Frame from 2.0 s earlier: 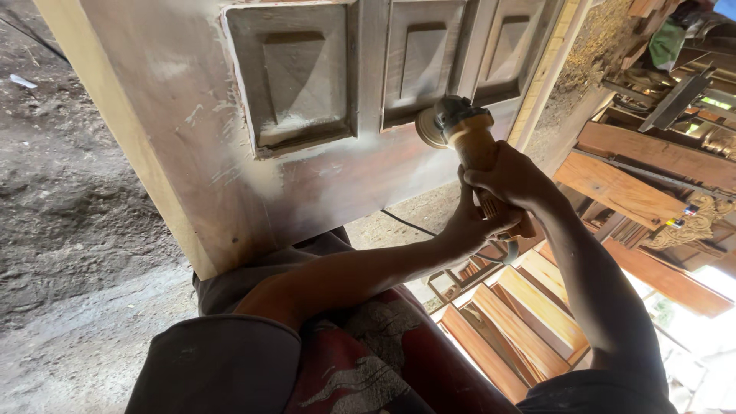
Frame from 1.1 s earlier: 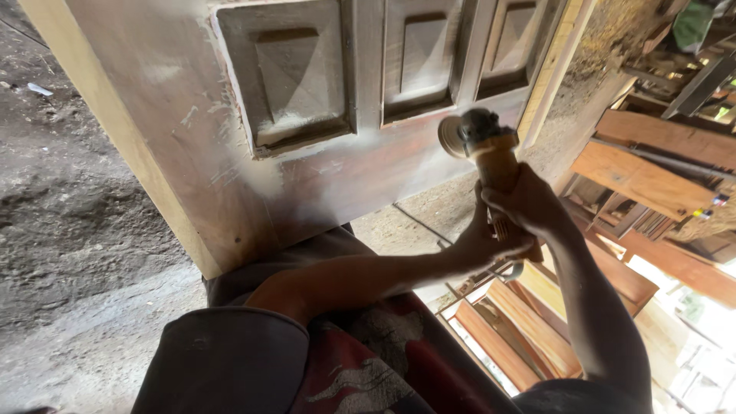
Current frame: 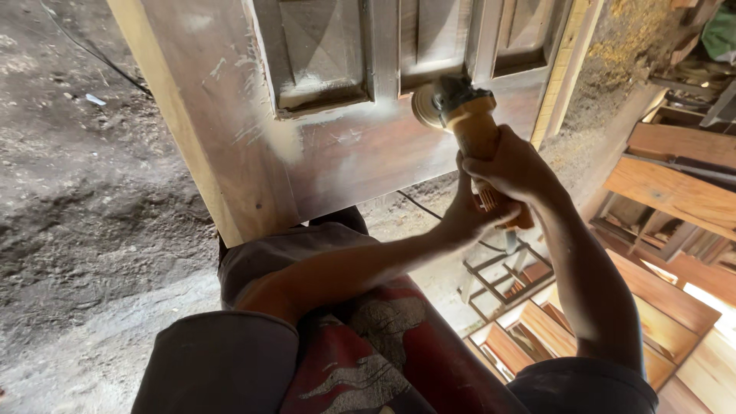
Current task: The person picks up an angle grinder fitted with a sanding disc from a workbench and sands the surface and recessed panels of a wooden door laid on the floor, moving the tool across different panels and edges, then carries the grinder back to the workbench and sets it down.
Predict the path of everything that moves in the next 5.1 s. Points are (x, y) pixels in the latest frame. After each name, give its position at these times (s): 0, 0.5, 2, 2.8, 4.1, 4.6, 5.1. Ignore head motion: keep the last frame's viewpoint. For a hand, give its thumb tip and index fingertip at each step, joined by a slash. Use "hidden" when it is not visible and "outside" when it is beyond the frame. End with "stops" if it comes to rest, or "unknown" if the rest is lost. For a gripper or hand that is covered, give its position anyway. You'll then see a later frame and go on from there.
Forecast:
yellow corded angle grinder with sanding disc: (474, 132) (491, 157) (505, 160) (145, 200) hidden hidden hidden
left hand: (513, 206)/(469, 144) (516, 231)/(488, 162) (481, 245)/(478, 187) (226, 285)/(231, 246) unknown
right hand: (465, 167)/(487, 142) (476, 184)/(486, 167) (479, 174)/(477, 166) (161, 235)/(135, 200) (242, 247)/(245, 242) (171, 374)/(190, 354) outside

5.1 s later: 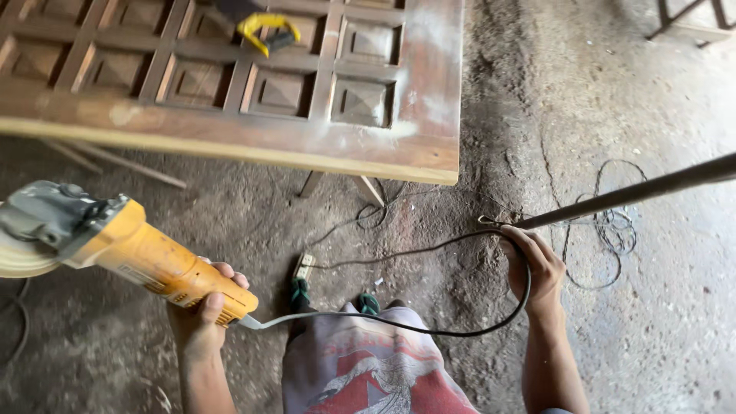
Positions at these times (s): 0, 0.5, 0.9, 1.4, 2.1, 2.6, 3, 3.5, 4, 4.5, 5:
yellow corded angle grinder with sanding disc: (132, 251) (131, 154) (260, 174) outside outside outside hidden hidden outside outside outside
left hand: (218, 296)/(204, 263) (189, 223)/(193, 194) (269, 249)/(288, 215) outside outside outside outside outside outside outside outside
right hand: (504, 237)/(506, 226) (542, 256)/(548, 250) (482, 377)/(494, 373) outside outside outside outside outside outside outside outside

